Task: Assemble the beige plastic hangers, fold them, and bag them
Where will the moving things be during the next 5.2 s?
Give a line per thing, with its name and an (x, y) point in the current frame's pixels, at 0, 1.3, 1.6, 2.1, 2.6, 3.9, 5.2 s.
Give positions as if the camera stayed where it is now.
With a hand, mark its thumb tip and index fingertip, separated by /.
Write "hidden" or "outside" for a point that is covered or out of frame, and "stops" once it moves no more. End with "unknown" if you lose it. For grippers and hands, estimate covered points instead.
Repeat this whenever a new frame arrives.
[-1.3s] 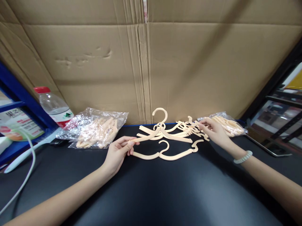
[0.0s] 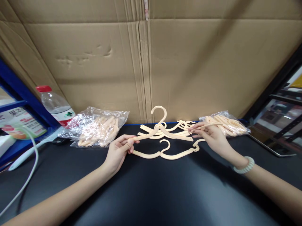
beige plastic hanger: (160, 128) (162, 131) (162, 131) (161, 130) (157, 130) (161, 151) (164, 155)
beige hanger end piece: (204, 127) (193, 137) (194, 136) (199, 129) (205, 128) (198, 141) hidden
left hand: (136, 140)/(136, 138) (137, 141)/(136, 138) (137, 141)/(136, 138) (137, 141)/(136, 139) (135, 138)/(135, 139) (135, 155)/(143, 152) (145, 164)/(154, 162)
right hand: (195, 129)/(192, 131) (191, 138)/(194, 139) (191, 138)/(195, 140) (191, 137)/(195, 137) (197, 128)/(196, 128) (198, 135)/(195, 138) (190, 154)/(186, 154)

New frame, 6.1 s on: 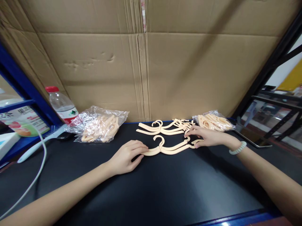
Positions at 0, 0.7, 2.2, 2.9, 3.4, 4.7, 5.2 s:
beige plastic hanger: (160, 132) (160, 132) (160, 132) (160, 132) (160, 132) (153, 132) (155, 140)
beige hanger end piece: hidden hidden hidden (197, 127) (199, 124) (191, 128) (187, 133)
left hand: (143, 155)/(151, 153) (141, 154)/(148, 152) (135, 141)/(138, 139) (135, 142)/(138, 143) (135, 139)/(138, 137) (135, 143)/(138, 139) (136, 144)/(140, 143)
right hand: (193, 147)/(185, 138) (194, 141)/(187, 138) (199, 124)/(195, 126) (195, 130)/(197, 133) (197, 122)/(200, 124) (185, 133)/(186, 136) (186, 141)/(188, 144)

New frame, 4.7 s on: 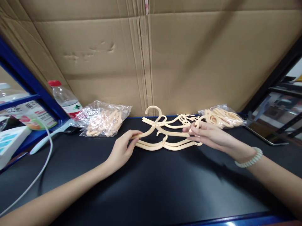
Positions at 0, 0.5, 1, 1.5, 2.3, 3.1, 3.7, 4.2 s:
beige plastic hanger: (156, 127) (158, 134) (158, 135) (158, 137) (156, 126) (165, 149) (164, 143) (164, 142)
beige hanger end piece: (198, 123) (194, 129) (193, 129) (193, 129) (199, 122) (204, 141) (200, 138) (201, 138)
left hand: (138, 138)/(141, 134) (138, 140)/(143, 138) (138, 140)/(143, 138) (139, 140)/(143, 139) (140, 140)/(144, 136) (144, 153)/(143, 155) (144, 148)/(144, 149) (140, 145)/(146, 143)
right hand: (191, 128)/(192, 131) (191, 137)/(193, 140) (192, 136)/(193, 138) (191, 136)/(194, 138) (189, 130)/(190, 128) (207, 139)/(208, 140) (203, 136)/(204, 137) (201, 125)/(197, 126)

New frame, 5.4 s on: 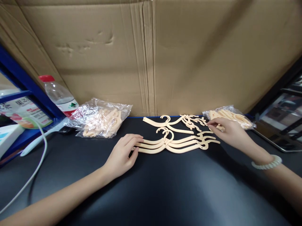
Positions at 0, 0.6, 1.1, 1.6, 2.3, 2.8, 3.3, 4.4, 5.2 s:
beige plastic hanger: (167, 126) (167, 126) (167, 126) (167, 126) (167, 126) (168, 126) (167, 125) (163, 139) (165, 143)
beige hanger end piece: hidden hidden hidden hidden (197, 124) (197, 112) (196, 117) (211, 130) (208, 133)
left hand: (137, 147)/(144, 144) (137, 147)/(144, 144) (138, 147)/(145, 144) (138, 146)/(144, 143) (149, 127)/(154, 120) (157, 123)/(156, 124) (159, 124)/(158, 125) (151, 146)/(156, 145) (148, 149)/(155, 146)
right hand: (210, 126)/(208, 127) (211, 124)/(210, 126) (212, 123)/(211, 125) (213, 124)/(211, 126) (195, 128)/(200, 131) (202, 113)/(204, 117) (205, 117)/(200, 115) (200, 137)/(201, 138) (198, 141)/(197, 144)

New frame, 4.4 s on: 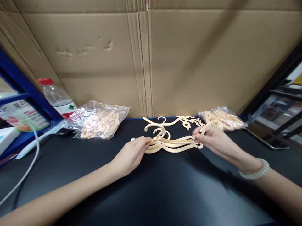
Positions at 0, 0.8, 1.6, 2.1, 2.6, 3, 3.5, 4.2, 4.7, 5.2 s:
beige plastic hanger: (159, 139) (162, 142) (161, 144) (161, 143) (160, 140) (156, 135) (149, 128) (162, 150) (163, 146) (164, 146)
beige hanger end piece: (204, 129) (202, 131) (199, 132) (200, 131) (202, 129) (206, 128) (199, 125) (204, 148) (202, 144) (202, 143)
left hand: (148, 145)/(153, 144) (145, 148)/(152, 145) (146, 149)/(153, 146) (145, 150)/(154, 147) (145, 149)/(152, 145) (147, 148)/(150, 153) (144, 142)/(146, 135) (150, 157)/(152, 157) (149, 154)/(153, 152) (148, 153)/(152, 153)
right hand: (194, 136)/(195, 137) (192, 139)/(192, 143) (193, 143)/(193, 144) (192, 141)/(196, 141) (192, 138)/(195, 140) (192, 134)/(195, 136) (207, 123)/(205, 124) (206, 147)/(208, 146) (205, 141)/(208, 142) (202, 138)/(205, 137)

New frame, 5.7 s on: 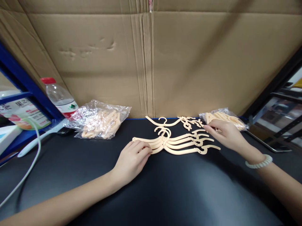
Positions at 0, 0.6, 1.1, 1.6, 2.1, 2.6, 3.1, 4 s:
beige hanger end piece: hidden hidden hidden hidden hidden hidden (190, 122) (190, 115)
left hand: (148, 152)/(151, 154) (148, 151)/(152, 150) (132, 131)/(131, 131) (133, 131)/(132, 132) (133, 132)/(132, 132) (134, 131)/(133, 130) (145, 127)/(148, 124) (155, 126)/(155, 123)
right hand: (205, 127)/(210, 133) (214, 121)/(209, 133) (214, 127)/(205, 128) (214, 124)/(209, 133) (206, 124)/(222, 135) (217, 117)/(218, 133) (190, 125)/(192, 127) (190, 122)/(192, 124)

